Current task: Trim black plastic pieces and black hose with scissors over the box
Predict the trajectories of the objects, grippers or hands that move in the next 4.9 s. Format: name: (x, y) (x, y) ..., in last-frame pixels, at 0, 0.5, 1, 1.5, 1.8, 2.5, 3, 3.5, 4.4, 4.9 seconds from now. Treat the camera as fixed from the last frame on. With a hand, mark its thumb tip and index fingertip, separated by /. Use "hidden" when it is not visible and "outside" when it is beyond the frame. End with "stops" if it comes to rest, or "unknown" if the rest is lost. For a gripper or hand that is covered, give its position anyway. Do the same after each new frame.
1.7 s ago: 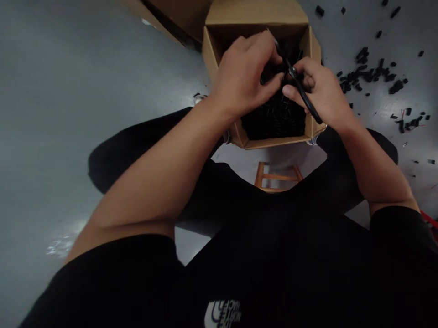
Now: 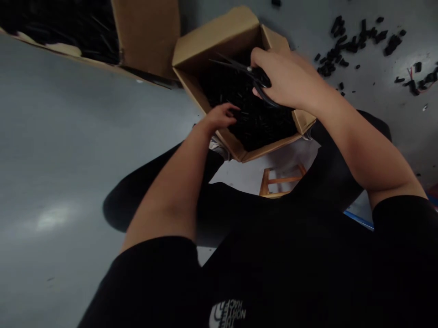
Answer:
black scissors: (252, 73) (266, 92) (251, 98) (250, 98) (250, 97) (247, 101) (247, 83) (238, 79) (259, 151) (253, 152)
short black corrugated hose piece: (236, 114) (211, 92) (207, 91) (206, 89) (211, 90) (222, 95) (210, 65) (207, 58) (241, 147) (235, 155)
left hand: (235, 123)/(237, 112) (219, 114)/(214, 79) (225, 110)/(211, 77) (226, 113)/(205, 76) (227, 120)/(202, 77) (229, 118)/(211, 83) (211, 80)/(196, 65) (213, 61)/(205, 64) (251, 149)/(235, 143) (238, 172)/(229, 155)
right hand: (255, 89)/(254, 76) (264, 111)/(261, 104) (251, 122)/(248, 111) (247, 121)/(246, 110) (249, 120)/(245, 109) (243, 125)/(246, 112) (244, 100)/(242, 93) (225, 96)/(239, 82) (243, 164)/(264, 148) (252, 168)/(262, 148)

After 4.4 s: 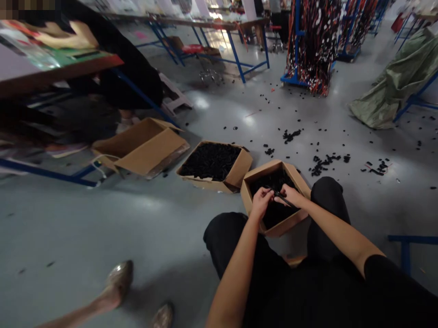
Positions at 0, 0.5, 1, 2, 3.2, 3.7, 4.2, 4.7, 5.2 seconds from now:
black scissors: (279, 195) (277, 193) (280, 196) (282, 206) (300, 204) (286, 179) (279, 176) stops
short black corrugated hose piece: hidden hidden hidden hidden (276, 175) (264, 167) (263, 167) (268, 168) (269, 166)
left hand: (276, 188)/(268, 192) (271, 191)/(265, 195) (268, 189)/(269, 198) (266, 197)/(258, 189) (276, 178)/(276, 173) (265, 169)/(259, 170) (262, 168)/(259, 171) (268, 170)/(261, 172) (268, 169)/(265, 172)
right hand: (271, 203)/(282, 194) (276, 201)/(281, 191) (278, 204)/(281, 195) (283, 211)/(279, 204) (298, 206)/(294, 210) (288, 186)/(287, 181) (279, 184)/(280, 176) stops

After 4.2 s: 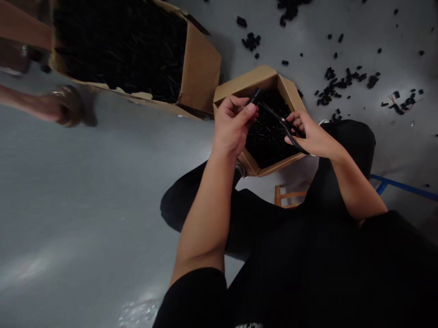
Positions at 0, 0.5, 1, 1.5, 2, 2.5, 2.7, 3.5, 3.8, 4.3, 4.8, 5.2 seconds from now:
short black corrugated hose piece: (254, 98) (263, 102) (267, 101) (266, 100) (269, 115) (270, 120) (266, 115) (270, 113) (266, 113) (266, 116) (268, 112) (263, 112)
left hand: (253, 101)/(245, 105) (264, 108)/(249, 108) (267, 110)/(258, 110) (263, 105)/(255, 104) (265, 121)/(256, 123) (266, 125)/(258, 129) (262, 118)/(253, 126) (269, 118)/(256, 124) (264, 116)/(255, 126) (260, 117)/(261, 129) (266, 121)/(263, 123) (258, 117)/(261, 133)
right hand: (285, 139)/(285, 122) (285, 140)/(286, 125) (283, 139)/(287, 126) (278, 138)/(286, 126) (282, 145)/(285, 125) (278, 154)/(283, 127) (276, 148)/(283, 129) (273, 148)/(284, 126) (272, 150)/(284, 129) (273, 151)/(285, 129) (273, 147)/(285, 130) (275, 150)/(286, 132)

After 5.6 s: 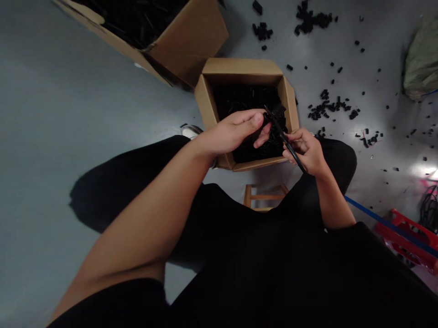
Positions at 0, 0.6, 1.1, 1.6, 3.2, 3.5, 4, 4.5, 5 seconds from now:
black scissors: (284, 138) (285, 139) (285, 137) (307, 126) (315, 108) (311, 108) (310, 115) (306, 107) (291, 96)
short black corrugated hose piece: hidden hidden hidden hidden hidden hidden hidden (257, 86) (256, 73)
left hand: (271, 115)/(263, 136) (273, 106)/(260, 134) (272, 101)/(255, 128) (244, 148)/(239, 138) (263, 99)/(259, 99) unknown
right hand: (277, 155)/(287, 142) (278, 156)/(290, 143) (278, 153)/(290, 141) (302, 133)/(305, 128) (318, 113)/(315, 109) (315, 116)/(312, 111) (316, 120)/(310, 113) (308, 114)/(306, 111) (285, 109)/(288, 96)

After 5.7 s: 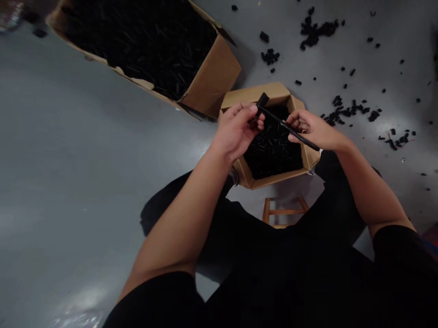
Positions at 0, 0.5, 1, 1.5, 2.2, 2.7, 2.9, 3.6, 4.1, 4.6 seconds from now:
black scissors: (287, 127) (283, 125) (283, 125) (287, 142) (286, 136) (280, 129) (281, 129) (283, 133) (283, 139) (281, 137)
short black corrugated hose piece: (261, 104) (257, 106) (258, 107) (259, 138) (259, 131) (263, 118) (266, 116) (263, 121) (263, 128) (254, 129)
left hand: (261, 103)/(251, 112) (256, 103)/(248, 114) (265, 118)/(251, 108) (269, 151)/(266, 129) (271, 139)/(258, 117) (268, 117)/(252, 120) (270, 117)/(255, 122) (263, 115)/(253, 131) (264, 123)/(264, 138) (263, 114)/(256, 137)
right hand: (286, 141)/(289, 125) (282, 142)/(285, 125) (281, 141)/(286, 127) (290, 154)/(290, 142) (287, 151)/(289, 136) (275, 141)/(282, 129) (274, 143)/(282, 128) (278, 152)/(288, 134) (280, 157)/(286, 140) (280, 153)/(286, 138)

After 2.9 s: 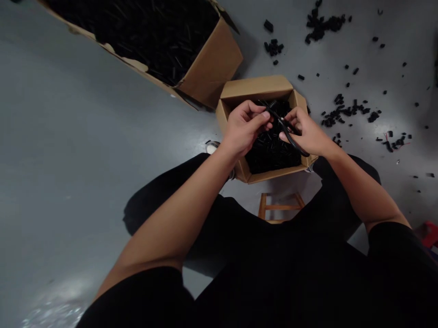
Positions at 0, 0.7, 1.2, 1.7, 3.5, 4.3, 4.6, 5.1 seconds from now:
black scissors: (283, 123) (286, 127) (286, 133) (284, 131) (293, 104) (300, 107) (296, 107) (294, 110)
short black corrugated hose piece: (269, 108) (267, 113) (266, 121) (256, 122) hidden hidden hidden hidden
left hand: (273, 110)/(257, 114) (268, 107)/(256, 124) (268, 115)/(266, 131) (266, 107)/(257, 130) (264, 145)/(260, 146) (265, 127)/(265, 125) (247, 114)/(242, 121) (239, 122)/(232, 107)
right hand: (276, 137)/(284, 123) (281, 147)/(290, 129) (282, 152)/(288, 134) (281, 148)/(288, 133) (300, 115)/(298, 101) (302, 116)/(301, 104) (300, 117)/(299, 103) (300, 119)/(296, 105)

